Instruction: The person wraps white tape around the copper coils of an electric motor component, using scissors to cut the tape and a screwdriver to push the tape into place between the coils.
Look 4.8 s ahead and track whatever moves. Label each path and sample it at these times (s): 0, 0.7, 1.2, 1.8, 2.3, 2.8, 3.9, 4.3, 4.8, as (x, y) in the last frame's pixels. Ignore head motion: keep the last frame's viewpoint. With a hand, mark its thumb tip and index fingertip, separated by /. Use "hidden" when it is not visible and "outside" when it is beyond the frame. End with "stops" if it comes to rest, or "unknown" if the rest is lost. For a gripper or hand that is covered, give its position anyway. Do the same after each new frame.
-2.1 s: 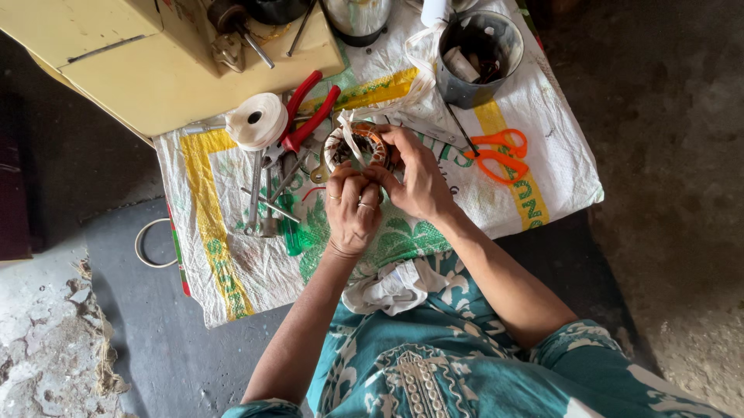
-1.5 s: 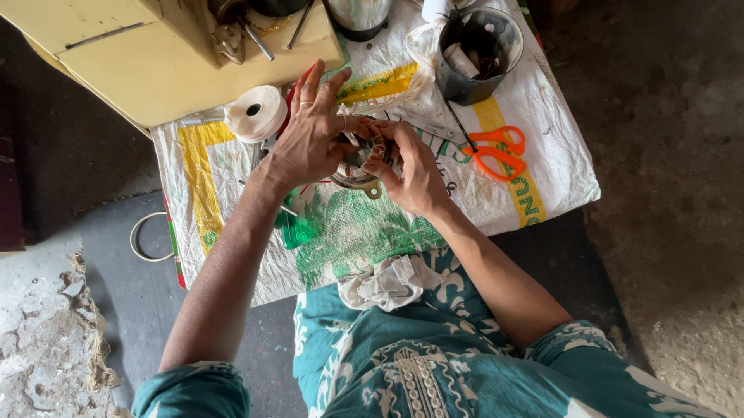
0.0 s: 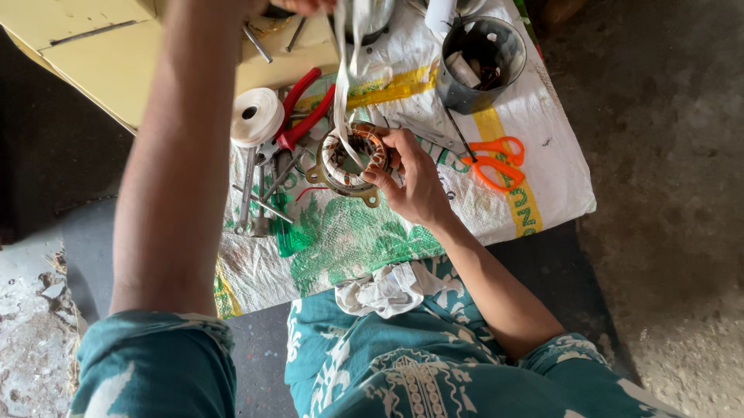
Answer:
long strip of white tape: (343, 75) (374, 80) (364, 89) (324, 99) (303, 74) (303, 70) (303, 61) stops
left hand: (361, 5)/(337, 11) (353, 144)/(350, 150) (317, 129)/(314, 111) (315, 50)/(304, 33) (350, 148)/(360, 146) (343, 145)/(350, 150) (355, 151)/(345, 145) (360, 149)/(353, 142) (359, 156)/(355, 144)

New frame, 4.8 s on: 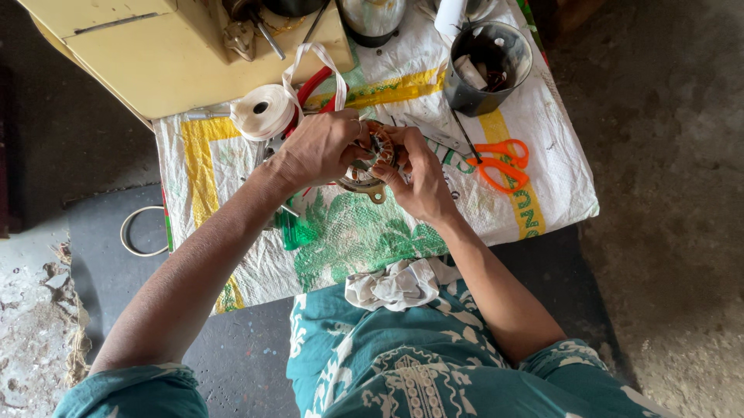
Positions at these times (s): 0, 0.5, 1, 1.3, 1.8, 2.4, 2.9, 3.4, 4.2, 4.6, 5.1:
long strip of white tape: (314, 63) (313, 64) (314, 62) (313, 63) (315, 64) (315, 64) (314, 65) (318, 65) (319, 67) (310, 66) (363, 118)
left hand: (363, 154)/(359, 142) (353, 159)/(362, 150) (353, 155)/(364, 154) (356, 154)/(364, 146) (354, 145)/(361, 153) (363, 158)/(362, 144) (360, 156)/(347, 144) (358, 151)/(358, 143) (360, 155)/(357, 145) (367, 151)/(368, 143) (365, 73)/(359, 80)
right hand: (371, 168)/(387, 137) (371, 169)/(386, 136) (372, 167)/(388, 136) (370, 168)/(387, 135) (373, 167)/(386, 135) (372, 168)/(387, 138) (372, 170)/(387, 139) (372, 168)/(389, 135) (375, 173)/(385, 132) (366, 173)/(368, 154) (367, 154)/(370, 153)

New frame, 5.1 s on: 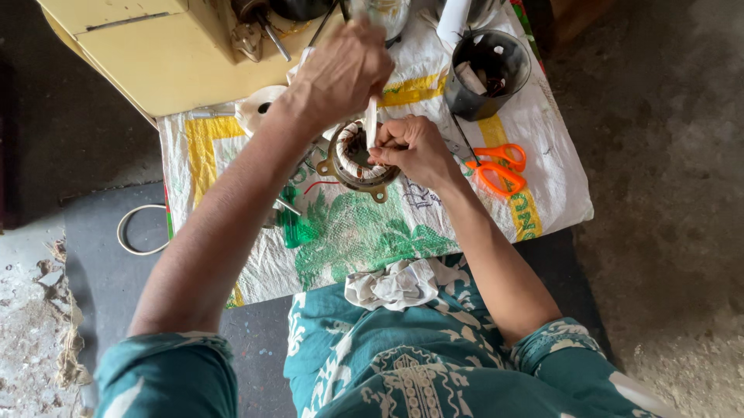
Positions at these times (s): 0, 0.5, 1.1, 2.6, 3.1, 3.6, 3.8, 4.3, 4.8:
long strip of white tape: (371, 118) (327, 89) (332, 90) (333, 94) (335, 97) (336, 99) (336, 98) (334, 95) (342, 99)
left hand: (375, 74)/(369, 80) (374, 174)/(374, 162) (370, 168)/(361, 145) (367, 148)/(362, 146) (366, 147)/(362, 146) (364, 145)/(357, 149) (365, 145)/(358, 150) (360, 143)/(358, 146) (362, 133)/(359, 135)

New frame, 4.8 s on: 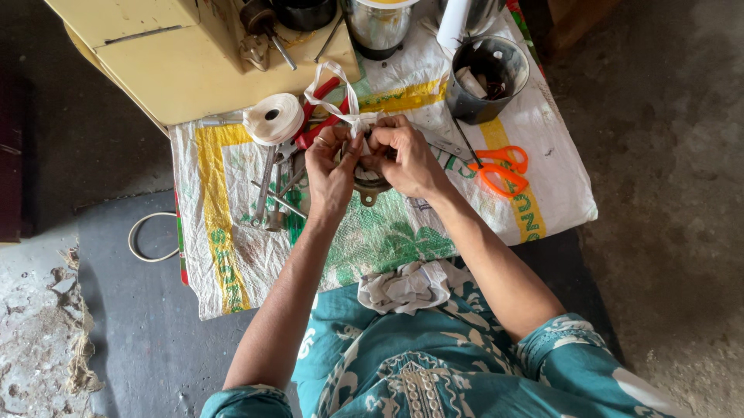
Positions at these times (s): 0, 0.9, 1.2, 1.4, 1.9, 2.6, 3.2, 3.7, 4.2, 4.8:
motor stator with copper coils: (369, 163) (365, 154) (364, 151) (362, 149) (365, 152) (368, 148) (366, 145) (363, 149) (371, 145) (367, 144)
long strip of white tape: (339, 104) (348, 104) (349, 101) (346, 98) (349, 101) (348, 98) (346, 98) (355, 106) (430, 184) (449, 144)
left hand: (360, 137)/(357, 139) (367, 177)/(362, 153) (367, 181)/(368, 168) (367, 183)/(368, 173) (373, 182)/(369, 171) (378, 169)/(368, 157) (374, 168)/(372, 163) (376, 167)/(368, 166) (371, 169)/(373, 165) (365, 169)/(369, 161)
right hand: (366, 162)/(374, 158) (365, 146)/(379, 152) (364, 145)/(375, 155) (365, 145)/(378, 154) (370, 147)/(381, 155) (372, 160)/(377, 155) (378, 164)/(386, 162) (379, 161)/(373, 110) (453, 161)/(464, 153) (379, 185)/(388, 178)

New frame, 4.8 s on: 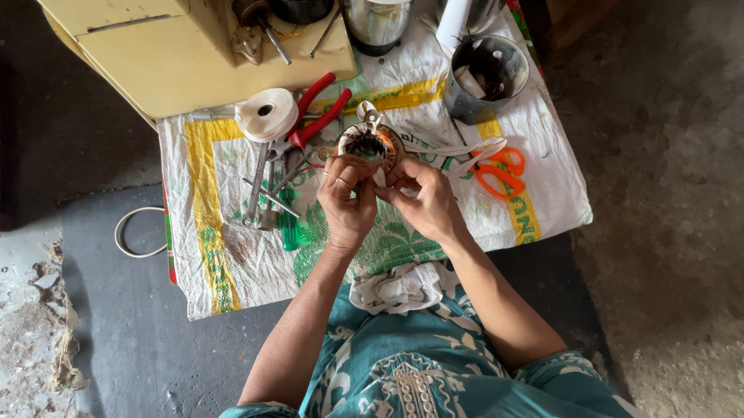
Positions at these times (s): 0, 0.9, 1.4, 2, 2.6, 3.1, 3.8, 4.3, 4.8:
motor stator with copper coils: (370, 151) (367, 145) (364, 135) (360, 136) (359, 138) (363, 140) (360, 140) (363, 141) (368, 148)
long strip of white tape: (453, 153) (385, 200) (396, 233) (402, 231) (390, 229) (389, 230) (368, 202) (360, 171) (374, 175)
left hand: (367, 176)/(372, 169) (356, 165)/(358, 161) (344, 148)/(343, 147) (340, 144)/(340, 141) (340, 146)/(340, 143) (347, 144)/(344, 147) (346, 146)/(343, 148) (354, 151)/(351, 154) (363, 177)/(367, 168)
right hand: (380, 193)/(390, 186) (396, 248)/(410, 248) (416, 151)/(427, 146) (455, 231)/(459, 225) (406, 161)/(407, 154) (415, 159)/(415, 160) (382, 179)/(391, 182) (371, 184)/(378, 186) (386, 187)/(388, 186)

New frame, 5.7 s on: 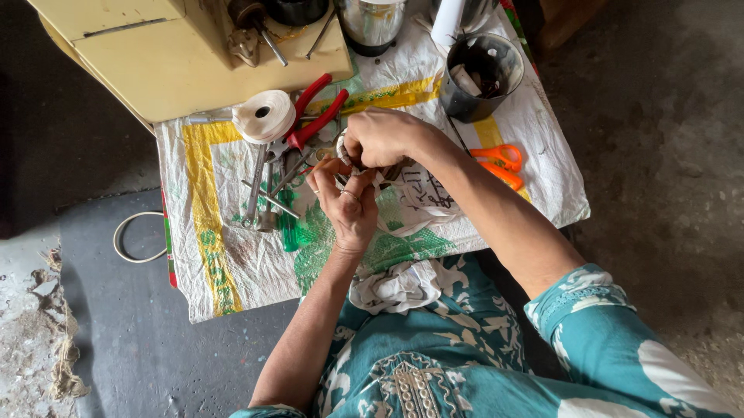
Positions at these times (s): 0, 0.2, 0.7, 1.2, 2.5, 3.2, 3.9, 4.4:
long strip of white tape: (416, 224) (414, 225) (416, 225) (416, 224) (383, 214) (441, 139) stops
right hand: (377, 158)/(356, 160) (372, 155)/(358, 156) (373, 151)/(355, 144) (377, 146)/(368, 147) (385, 149)/(391, 149) (395, 184)/(397, 186) (392, 188)/(391, 189) (396, 182)/(392, 188)

